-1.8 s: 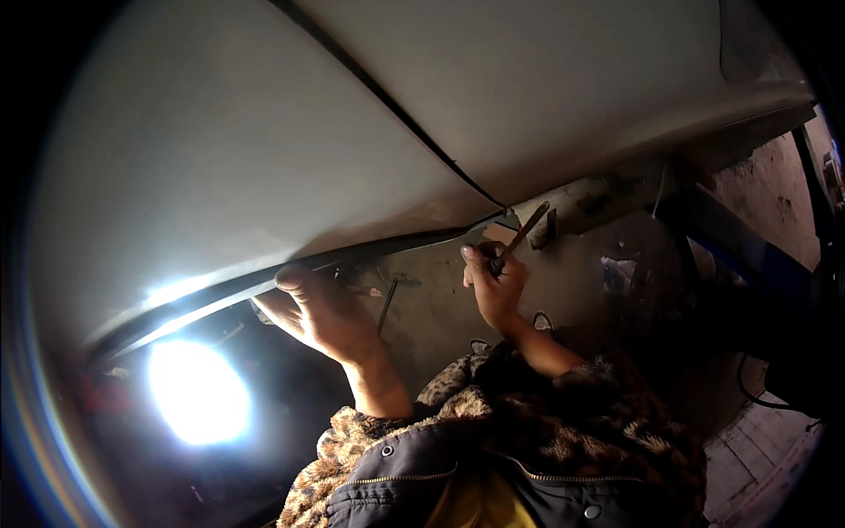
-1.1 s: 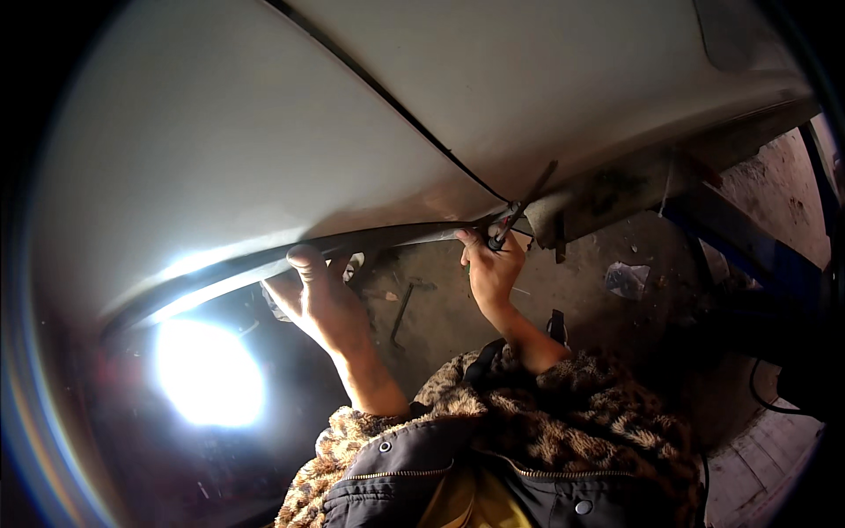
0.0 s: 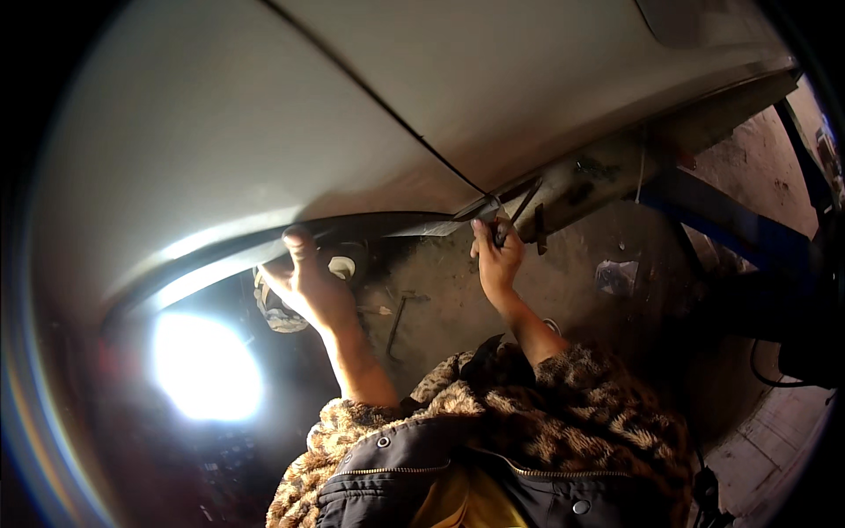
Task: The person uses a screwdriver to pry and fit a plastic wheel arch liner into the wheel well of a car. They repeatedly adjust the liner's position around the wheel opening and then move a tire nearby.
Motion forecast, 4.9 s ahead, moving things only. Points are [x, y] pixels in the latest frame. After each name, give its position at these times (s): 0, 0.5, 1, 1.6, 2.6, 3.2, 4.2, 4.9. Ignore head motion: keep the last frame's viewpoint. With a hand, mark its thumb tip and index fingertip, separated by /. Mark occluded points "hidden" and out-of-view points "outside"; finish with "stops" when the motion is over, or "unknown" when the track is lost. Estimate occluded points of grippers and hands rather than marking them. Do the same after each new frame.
green-handled screwdriver: [512, 218] [469, 282] [478, 283] [470, 290] [416, 315] [442, 306] [442, 303] [442, 365]
black plastic wheel arch liner: [257, 249] [256, 248] [224, 263] [201, 279] [190, 281] [188, 297] [175, 285] [177, 231]
left hand: [287, 229]/[269, 223] [299, 224]/[286, 219] [277, 255]/[268, 236] [249, 268]/[246, 245] [247, 257]/[238, 245] [201, 254]/[209, 260] [214, 252]/[219, 252] [288, 216]/[268, 200]
right hand: [475, 223]/[481, 235] [452, 302]/[477, 315] [460, 300]/[479, 313] [454, 297]/[474, 306] [414, 339]/[419, 342] [430, 326]/[431, 329] [437, 322]/[436, 331] [443, 381]/[434, 384]

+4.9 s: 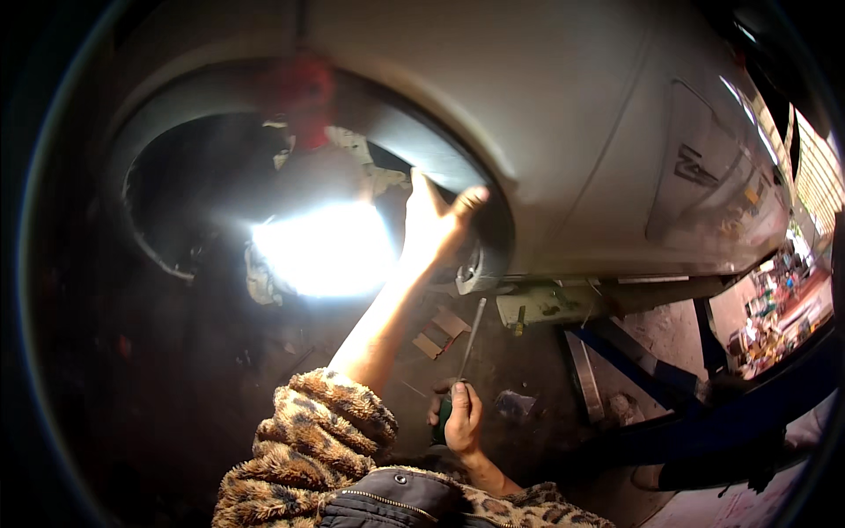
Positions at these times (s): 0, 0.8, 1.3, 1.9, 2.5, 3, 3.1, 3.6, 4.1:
green-handled screwdriver: [463, 370] [448, 332] [357, 361] [295, 343] [244, 363] [250, 381] [255, 382] [270, 380] [282, 380]
black plastic wheel arch liner: [343, 103] [221, 89] [217, 98] [220, 118] [224, 143] [169, 166] [175, 160] [164, 154] [217, 121]
left hand: [480, 192]/[433, 167] [117, 107]/[110, 97] [149, 119]/[140, 98] [127, 204]/[115, 184] [161, 246]/[148, 238] [162, 211]/[140, 198] [164, 205]/[141, 193] [130, 202]/[126, 195] [135, 160]/[121, 142]
right hand: [462, 383]/[441, 389] [443, 345]/[419, 342] [352, 371]/[346, 370] [294, 353]/[292, 362] [241, 370]/[238, 378] [245, 387]/[242, 392] [250, 389]/[246, 393] [265, 386]/[260, 387] [272, 388]/[267, 388]

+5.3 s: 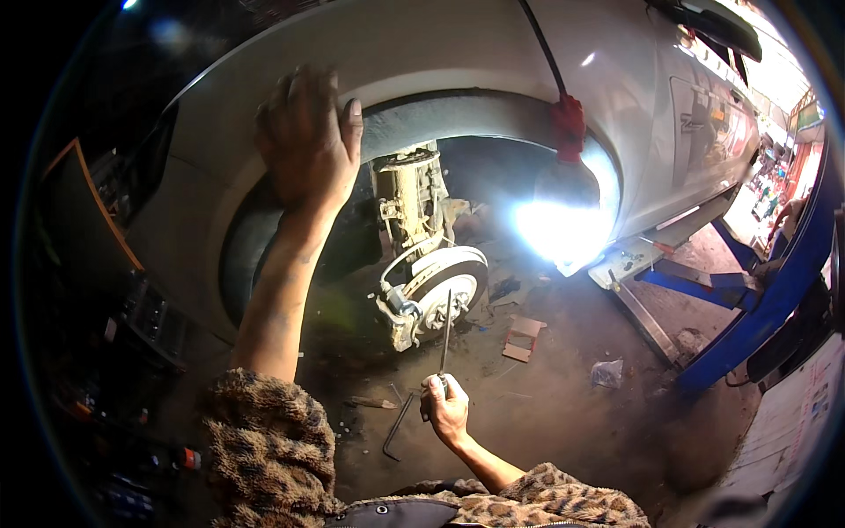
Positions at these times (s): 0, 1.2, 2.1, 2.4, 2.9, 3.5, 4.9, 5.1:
green-handled screwdriver: [442, 363] [448, 375] [469, 383] [460, 322] [440, 252] [436, 244] [413, 342] [401, 358]
black plastic wheel arch liner: [429, 115] [431, 118] [462, 107] [475, 102] [495, 108] [479, 101] [385, 114] [371, 127]
right hand: [433, 379]/[426, 386] [442, 393]/[438, 401] [464, 402]/[463, 402] [464, 359]/[464, 335] [440, 288]/[440, 259] [439, 281]/[437, 254] [425, 377]/[420, 352] [411, 383]/[405, 360]

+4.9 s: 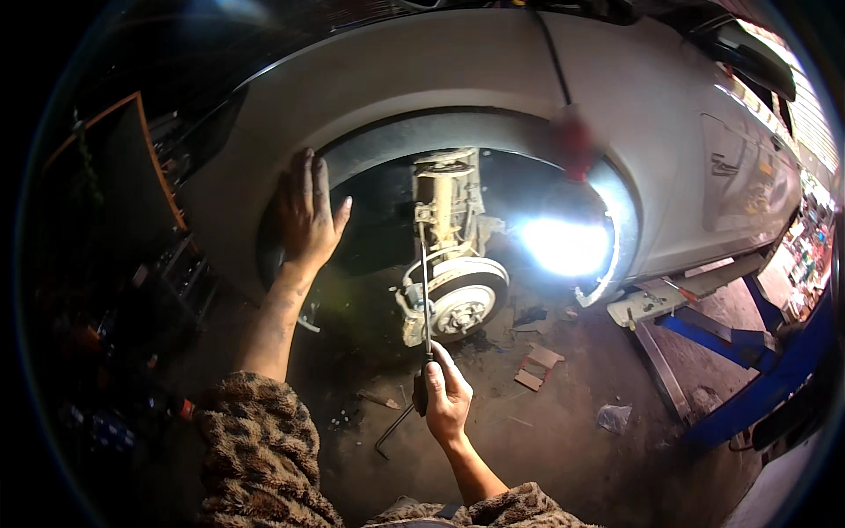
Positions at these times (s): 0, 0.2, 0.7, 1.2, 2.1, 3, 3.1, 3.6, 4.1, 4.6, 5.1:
green-handled screwdriver: [428, 333] [414, 346] [374, 349] [350, 280] [320, 269] [310, 249] [318, 248] [311, 245] [327, 251] [332, 258] [332, 257]
black plastic wheel arch liner: [436, 129] [419, 140] [373, 166] [372, 171] [356, 179] [367, 180] [372, 181] [370, 182] [398, 178] stops
left hand: [351, 198]/[322, 159] [336, 212]/[316, 177] [336, 227]/[327, 194] [343, 232]/[331, 197] [318, 232]/[321, 208] [315, 204]/[335, 190] [323, 204]/[337, 193] [321, 202]/[338, 194] [351, 207]/[364, 206] [347, 205]/[358, 205] [346, 201]/[356, 208]
right hand: [432, 366]/[432, 343] [418, 370]/[418, 349] [368, 385]/[391, 353] [351, 322]/[361, 294] [294, 333]/[296, 292] [287, 286]/[284, 261] [293, 290]/[290, 264] [287, 299]/[286, 267] [289, 310]/[291, 283] [287, 313]/[302, 291] [287, 313]/[300, 292]

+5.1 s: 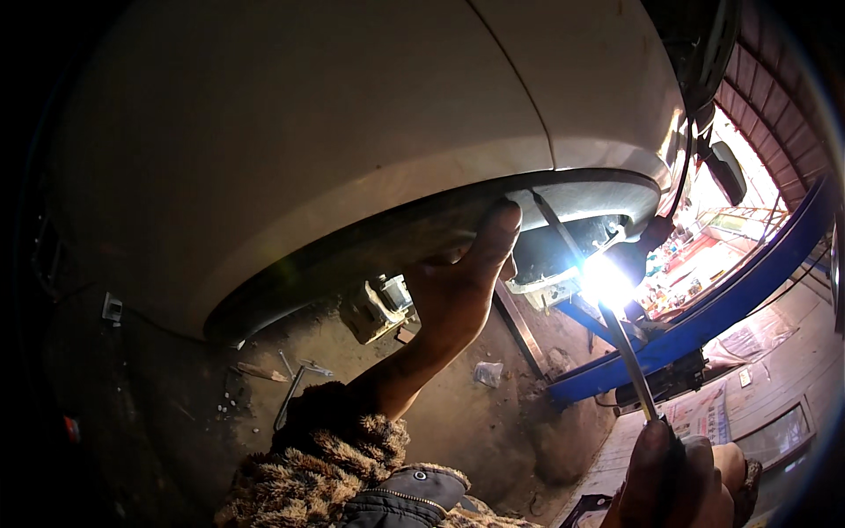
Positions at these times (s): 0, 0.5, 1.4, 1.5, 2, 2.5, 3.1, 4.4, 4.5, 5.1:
green-handled screwdriver: [635, 372] [640, 359] [640, 360] [642, 362] [621, 385] [554, 340] hidden [492, 487] [490, 487] [513, 452]
black plastic wheel arch liner: [561, 197] [572, 200] [539, 193] [536, 194] [508, 185] [627, 242] stops
left hand: [516, 212]/[509, 223] [481, 226]/[491, 273] [292, 272]/[392, 299] [292, 270]/[389, 285] [289, 258]/[367, 282] [357, 307]/[380, 319] outside [449, 416]/[441, 414] [460, 409]/[453, 407] [552, 283]/[548, 280]
right hand: [637, 469]/[653, 439] [646, 449]/[661, 426] [668, 440]/[668, 411] [670, 439]/[670, 408] [625, 445]/[641, 406] [540, 401]/[560, 369] outside [491, 490]/[490, 494] [491, 490]/[489, 494] [512, 456]/[509, 462]

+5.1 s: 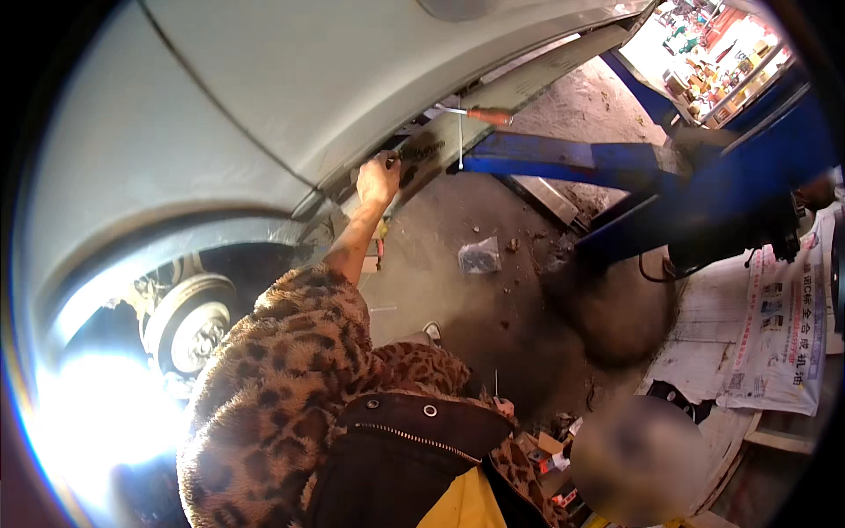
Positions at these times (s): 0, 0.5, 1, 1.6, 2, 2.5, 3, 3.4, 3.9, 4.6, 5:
green-handled screwdriver: [496, 388] [517, 334] [536, 335] [543, 330] [521, 275] [520, 310] [489, 419] [464, 456] [475, 446] [527, 432] [547, 428]
small dark screw: hidden hidden hidden [393, 167] [433, 189] [464, 245] [424, 384] [406, 412] [442, 404] [536, 392] [575, 402]
left hand: [398, 160]/[395, 156] [399, 159]/[394, 152] [390, 164]/[388, 158] [395, 164]/[393, 159] [431, 186]/[433, 186] [455, 248]/[459, 242] [420, 383]/[422, 376] [397, 418]/[407, 408] [432, 410]/[443, 404] [521, 390]/[544, 392] [558, 404]/[587, 400]
right hand: [491, 397]/[493, 401] [514, 343]/[515, 347] [536, 339]/[541, 342] [543, 334]/[546, 336] [538, 282]/[524, 282] [547, 324]/[524, 318] [513, 436]/[495, 420] [486, 464]/[466, 459] [496, 456]/[470, 457] [543, 435]/[519, 442] [560, 429]/[538, 441]

